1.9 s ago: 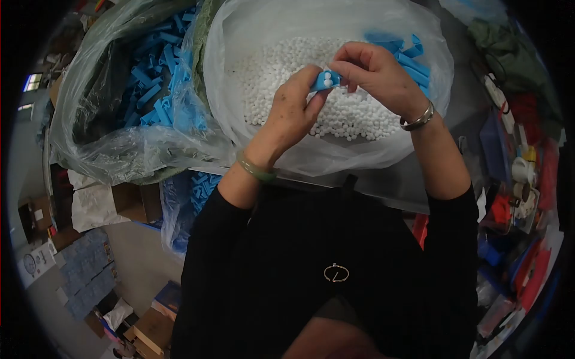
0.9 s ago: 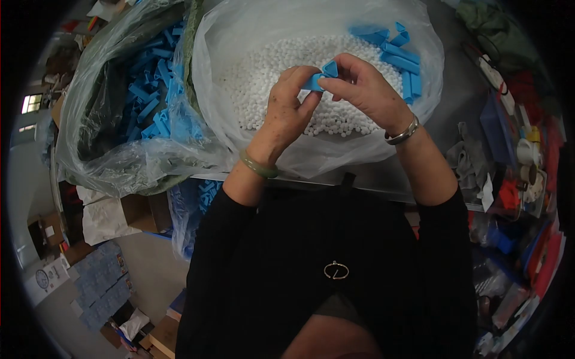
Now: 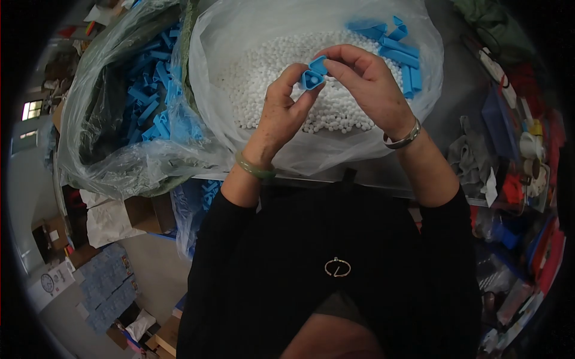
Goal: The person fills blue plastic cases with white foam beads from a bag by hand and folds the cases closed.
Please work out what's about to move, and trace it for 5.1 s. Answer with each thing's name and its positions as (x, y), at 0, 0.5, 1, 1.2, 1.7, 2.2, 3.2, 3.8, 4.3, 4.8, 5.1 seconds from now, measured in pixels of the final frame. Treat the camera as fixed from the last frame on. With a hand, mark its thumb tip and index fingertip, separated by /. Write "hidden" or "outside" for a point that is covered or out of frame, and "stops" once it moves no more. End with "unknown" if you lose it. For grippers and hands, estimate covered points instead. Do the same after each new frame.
blue plastic case: (312, 79) (299, 86) (188, 171) hidden hidden hidden hidden hidden hidden hidden hidden
blue plastic case: (401, 57) (401, 57) hidden hidden hidden (281, 64) (291, 91) hidden hidden hidden hidden
blue plastic case: (406, 79) (406, 79) (406, 79) (406, 79) (406, 79) (406, 79) (406, 79) (405, 75) (408, 75) (359, 71) (336, 91)
left hand: (320, 86)/(317, 75) (309, 92)/(310, 81) (199, 173)/(194, 167) (169, 214)/(160, 204) (177, 167)/(174, 158) (214, 140)/(214, 129) (314, 95)/(309, 86) (163, 191)/(152, 184) (252, 122)/(250, 115) (348, 103)/(345, 73) (336, 113)/(338, 84)
right hand: (328, 64)/(316, 56) (315, 105)/(307, 76) (372, 40)/(383, 39) (377, 49)/(387, 51) (371, 51)/(377, 52) (275, 56)/(281, 61) (299, 105)/(293, 65) (409, 93)/(405, 89) (415, 89)/(410, 84) (372, 72)/(371, 64) (341, 78)/(344, 91)

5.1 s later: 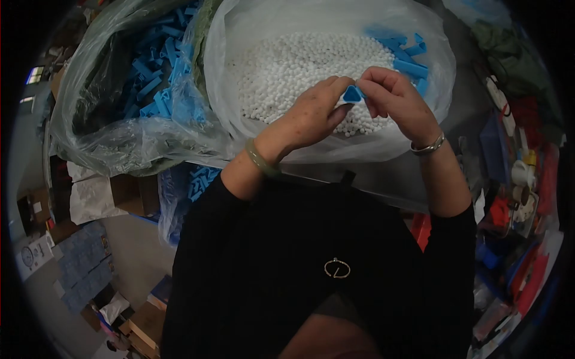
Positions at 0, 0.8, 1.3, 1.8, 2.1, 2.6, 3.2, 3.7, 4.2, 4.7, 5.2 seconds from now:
blue plastic case: (351, 94) (296, 52) (312, 66) (347, 62) (316, 59) (319, 76) (256, 112) hidden hidden hidden hidden
blue plastic case: (421, 87) (421, 87) (421, 87) (421, 87) (421, 87) (421, 87) (421, 87) (419, 86) (339, 83) (338, 74) (313, 71)
left hand: (346, 115)/(353, 88) (246, 48)/(233, 27) (320, 81)/(316, 55) (272, 69)/(265, 48) (309, 77)/(306, 51) (327, 87)/(322, 79) (270, 120)/(264, 107) (197, 149)/(190, 141) (365, 91)/(362, 94) (335, 97)/(329, 74) (270, 70)/(254, 47)
right hand: (360, 82)/(361, 96) (294, 41)/(296, 50) (317, 48)/(318, 63) (314, 67)/(318, 69) (322, 46)/(321, 59) (331, 59)/(326, 63) (335, 113)/(327, 77) (416, 87)/(428, 90) (350, 106)/(360, 92) (354, 72)/(344, 82) (337, 86)/(344, 91)

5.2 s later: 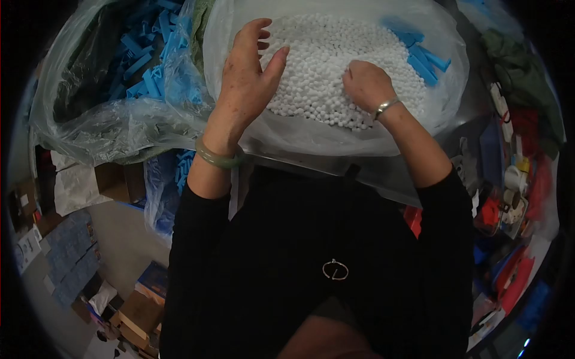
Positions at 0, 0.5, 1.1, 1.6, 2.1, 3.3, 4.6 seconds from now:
blue plastic case: (335, 56) (308, 51) (380, 39) (329, 56) (342, 62) (336, 42) hidden
left hand: (285, 50)/(269, 22) (297, 68)/(288, 34) (297, 59)/(289, 33) (331, 70)/(333, 46) (340, 75)/(340, 57) (327, 58)/(327, 30) (148, 179)/(139, 169)
right hand: (349, 74)/(354, 80) (323, 36)/(320, 53) (342, 46)/(349, 47) (341, 46)/(338, 56) (361, 58)/(347, 48) (346, 29)/(339, 36) (440, 83)/(434, 76)

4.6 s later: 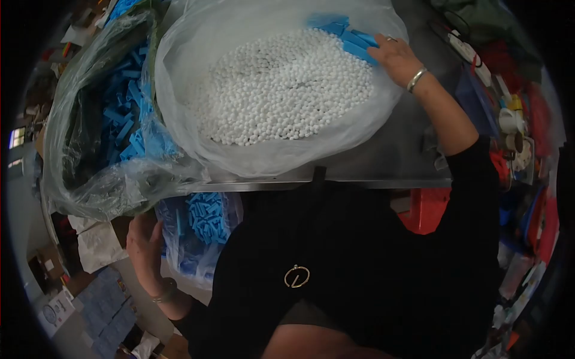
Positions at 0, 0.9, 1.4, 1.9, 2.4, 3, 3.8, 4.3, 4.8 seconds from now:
blue plastic case: (360, 53) (275, 63) (234, 75) (247, 77) (241, 92) hidden hidden hidden hidden
blue plastic case: (366, 39) (366, 39) (366, 39) (366, 39) (366, 39) (365, 41) (224, 90) (249, 82) (237, 110)
left hand: (151, 222)/(142, 216) (222, 77)/(223, 65) (185, 59)/(178, 40) (255, 90)/(252, 67) (252, 101)/(244, 96) (153, 195)/(148, 188) (164, 132)/(163, 127) (265, 95)/(259, 80) (247, 119)/(246, 111)
right hand: (382, 55)/(374, 52) (295, 38)/(296, 32) (224, 67)/(227, 67) (241, 59)/(240, 65) (266, 112)/(254, 76) (365, 63)/(360, 58) (218, 83)/(225, 84) (248, 68)/(241, 65) (258, 128)/(244, 91)

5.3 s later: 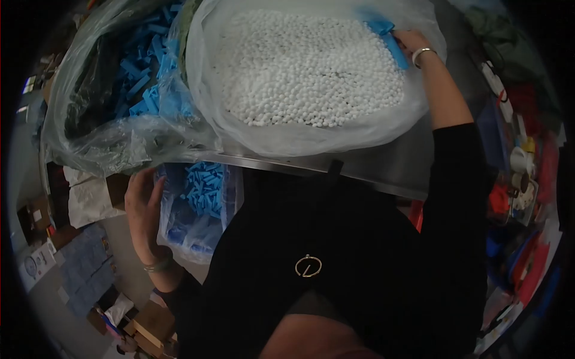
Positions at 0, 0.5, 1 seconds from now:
blue plastic case: (395, 50) (359, 29) (278, 58)
left hand: (159, 179)/(152, 171) (184, 116)/(183, 108) (272, 71)/(267, 52)
right hand: (390, 25)/(395, 40) (326, 40)/(331, 40) (285, 49)/(285, 59)

